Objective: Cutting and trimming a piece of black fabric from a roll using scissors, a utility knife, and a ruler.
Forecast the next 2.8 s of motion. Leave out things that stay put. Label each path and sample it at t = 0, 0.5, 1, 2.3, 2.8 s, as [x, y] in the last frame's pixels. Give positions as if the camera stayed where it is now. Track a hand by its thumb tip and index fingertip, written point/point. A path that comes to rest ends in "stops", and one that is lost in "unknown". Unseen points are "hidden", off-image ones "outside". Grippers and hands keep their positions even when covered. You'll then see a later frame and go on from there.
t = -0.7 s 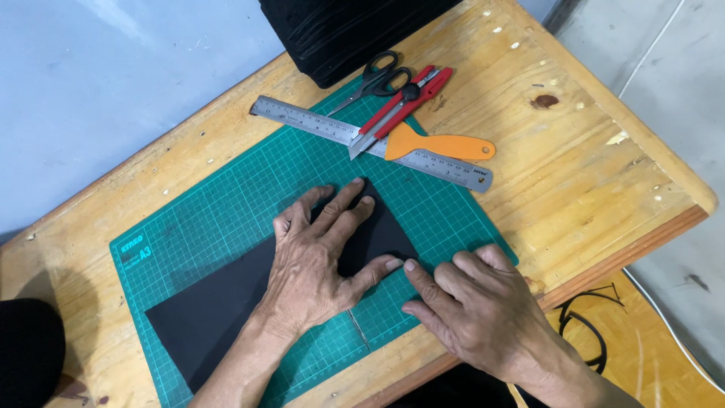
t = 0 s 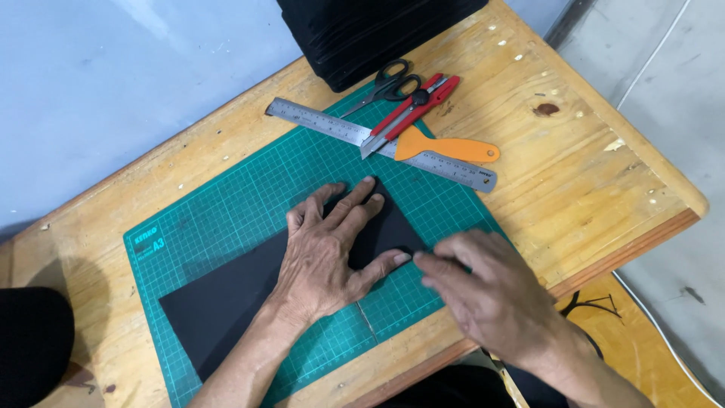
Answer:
left hand: [402, 260]/[382, 198] [397, 263]/[365, 184] [395, 268]/[356, 184] [291, 306]/[279, 269] [245, 344]/[246, 290]
right hand: [425, 283]/[417, 257] [394, 240]/[374, 218] [393, 248]/[375, 230] [402, 240]/[375, 218] [407, 237]/[381, 217]

